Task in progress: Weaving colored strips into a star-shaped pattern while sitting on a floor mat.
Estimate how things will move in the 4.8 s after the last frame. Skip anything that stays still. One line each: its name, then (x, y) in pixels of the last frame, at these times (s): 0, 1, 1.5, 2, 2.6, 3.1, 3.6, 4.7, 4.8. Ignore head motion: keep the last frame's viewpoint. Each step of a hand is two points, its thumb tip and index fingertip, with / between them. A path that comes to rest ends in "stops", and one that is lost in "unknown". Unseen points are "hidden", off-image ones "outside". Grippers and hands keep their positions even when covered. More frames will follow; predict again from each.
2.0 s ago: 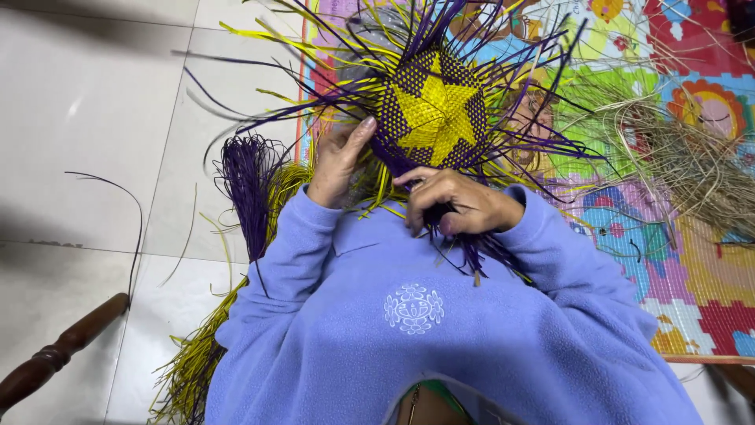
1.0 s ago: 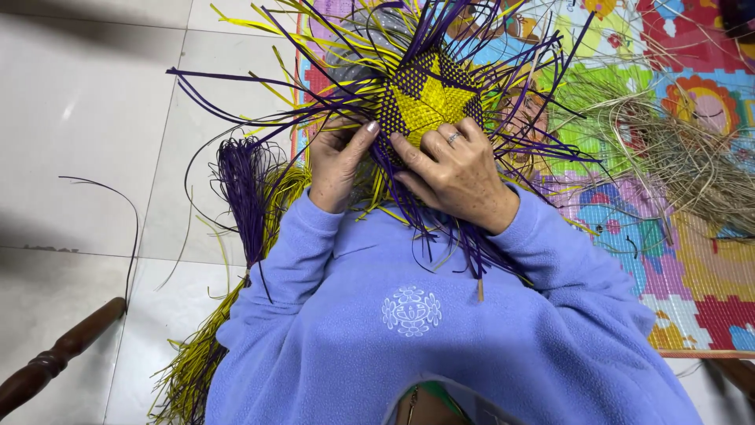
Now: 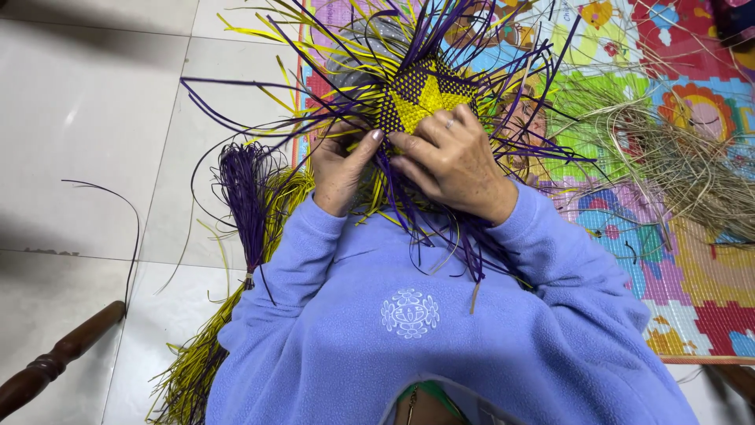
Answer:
left hand: (382, 136)/(369, 127) (370, 130)/(369, 129) (351, 132)/(365, 113) (362, 137)/(366, 139) (361, 128)/(367, 132) (374, 134)/(374, 130) (369, 127)/(370, 127) (374, 134)/(364, 136) (379, 130)/(368, 138)
right hand: (392, 158)/(390, 134) (351, 187)/(343, 182) (402, 146)/(388, 119) (378, 127)/(375, 116) (378, 136)/(377, 135) (376, 123)/(383, 114) (384, 119)/(383, 125) (400, 201)/(406, 201) (396, 193)/(396, 191)

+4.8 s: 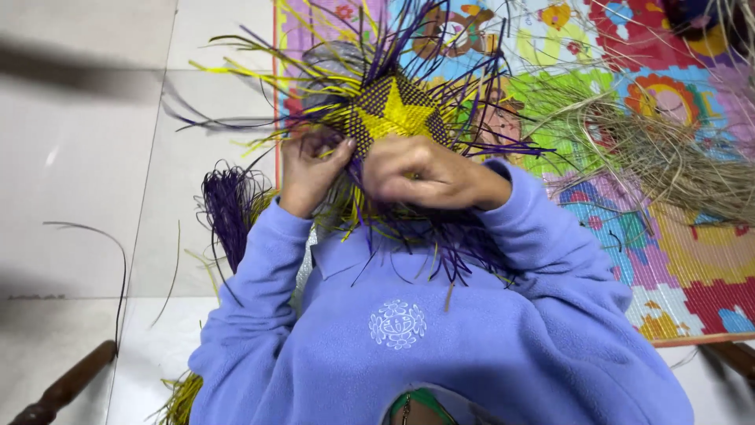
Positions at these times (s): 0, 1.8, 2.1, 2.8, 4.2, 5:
woven purple and yellow star piece: (395, 124) hidden (387, 13) (438, 153) (441, 145) (446, 131)
single purple strip: (124, 254) (124, 254) (124, 254) (124, 254) (124, 254) (79, 289)
single yellow strip: (176, 274) (176, 274) (176, 274) (176, 274) (143, 313) (77, 294)
left hand: (354, 142)/(345, 150) (325, 290)/(325, 270) (323, 289)/(325, 272) (319, 273)/(314, 268) (174, 295)/(168, 289) (135, 257)/(155, 253)

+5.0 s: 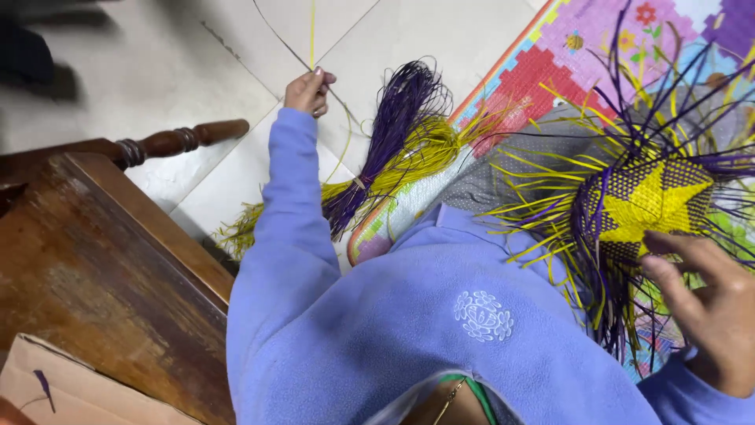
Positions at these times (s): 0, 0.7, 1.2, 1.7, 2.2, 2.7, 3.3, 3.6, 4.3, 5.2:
single purple strip: (309, 68) outside outside outside outside outside outside outside outside outside
single yellow strip: (315, 73) outside outside outside (367, 62) outside outside outside outside outside
left hand: (317, 69)/(330, 79) (658, 311)/(631, 305) (633, 233)/(635, 232) (645, 178)/(637, 175) (341, 9)/(342, 29) (671, 216)/(684, 213) (670, 225)/(658, 221) (641, 179)/(627, 197) (656, 218)/(660, 204) (650, 221)/(656, 218)
right hand: (644, 264)/(653, 237) (733, 322)/(715, 309) outside (744, 286)/(739, 281) outside (749, 290)/(746, 284) (706, 253)/(702, 245) (751, 262)/(749, 250) (709, 238)/(706, 237) (677, 240)/(677, 233)

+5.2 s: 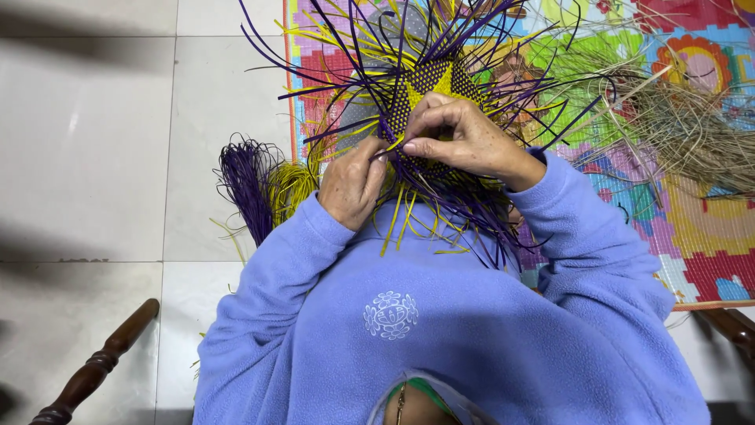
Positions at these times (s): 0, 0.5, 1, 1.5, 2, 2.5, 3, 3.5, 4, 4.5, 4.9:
woven purple and yellow star piece: (434, 111) (434, 111) (434, 111) (433, 107) (441, 116) (443, 124) (440, 123) (439, 125) (440, 129) stops
single yellow strip: (395, 144) (395, 150) (401, 149) (403, 134) (460, 171) hidden hidden hidden hidden hidden hidden
left hand: (379, 157)/(389, 147) (379, 167)/(386, 156) (384, 161)/(387, 158) (373, 138)/(382, 132) (396, 156)/(415, 132) (447, 223)/(472, 210) (343, 99)/(353, 111) (368, 128)/(371, 121) (384, 138)/(380, 135) (386, 142)/(388, 143) (388, 147)/(389, 146)
right hand: (408, 152)/(407, 145) (422, 151)/(423, 155) (424, 150)/(425, 148) (425, 149)/(422, 144) (501, 142)/(504, 138) (421, 115)/(422, 111) (419, 119)/(420, 117) (417, 123)/(420, 124) (417, 129)/(420, 130) (412, 127)/(415, 132) (413, 136)/(404, 134)

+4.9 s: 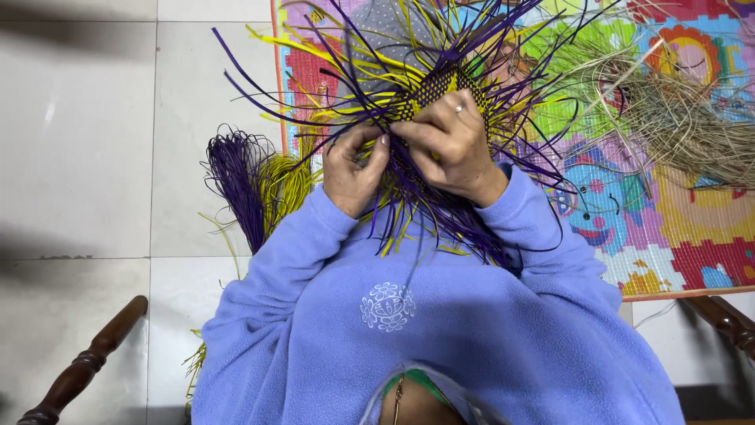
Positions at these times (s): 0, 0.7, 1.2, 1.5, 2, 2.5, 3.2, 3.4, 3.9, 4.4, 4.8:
left hand: (382, 140)/(383, 139) (379, 140)/(377, 138) (377, 137)/(373, 134) (372, 131)/(373, 129) (376, 130)/(379, 131) (375, 128)/(380, 123) (386, 127)/(382, 129) (382, 130)/(381, 129) (375, 124)/(379, 126) (383, 132)/(378, 131) (380, 129)/(379, 126)
right hand: (408, 129)/(398, 127) (445, 34)/(445, 26) (402, 108)/(381, 88) (439, 90)/(436, 57) (391, 120)/(393, 116) (392, 121)/(393, 111) (391, 107)/(386, 110) (391, 115)/(388, 115) (392, 130)/(389, 123) (393, 106)/(391, 99) (400, 122)/(403, 118)

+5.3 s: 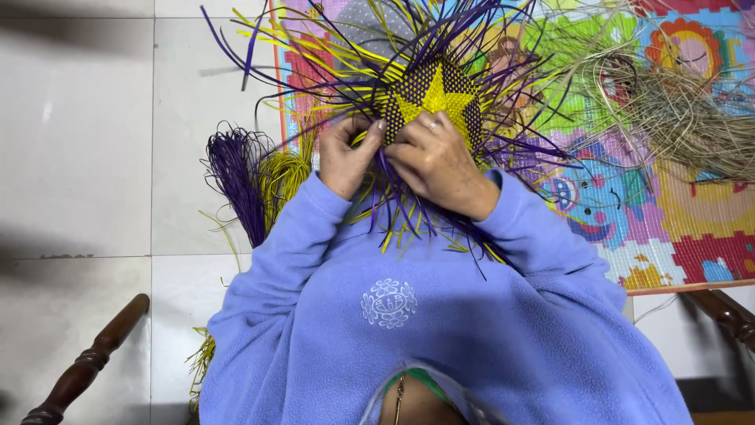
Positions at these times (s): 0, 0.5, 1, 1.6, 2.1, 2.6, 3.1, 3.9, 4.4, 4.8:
woven purple and yellow star piece: (432, 113) (434, 109) (452, 106) (445, 117) (408, 123) (424, 97) (441, 73) (442, 79) (445, 78) (436, 81)
left hand: (381, 127)/(377, 136) (387, 128)/(377, 120) (384, 135)/(376, 130) (387, 125)/(374, 129) (372, 128)/(368, 123) (386, 128)/(386, 123) (385, 131)/(386, 129) (379, 129)/(386, 117) (379, 134)/(381, 134) (381, 127)/(383, 122)
right hand: (389, 150)/(390, 152) (396, 127)/(386, 118) (409, 118)/(400, 113) (352, 181)/(344, 176) (379, 235)/(358, 208) (402, 157)/(406, 139) (409, 128)/(418, 120) (402, 118)/(402, 110) (381, 117)/(387, 110) (395, 127)/(385, 119)

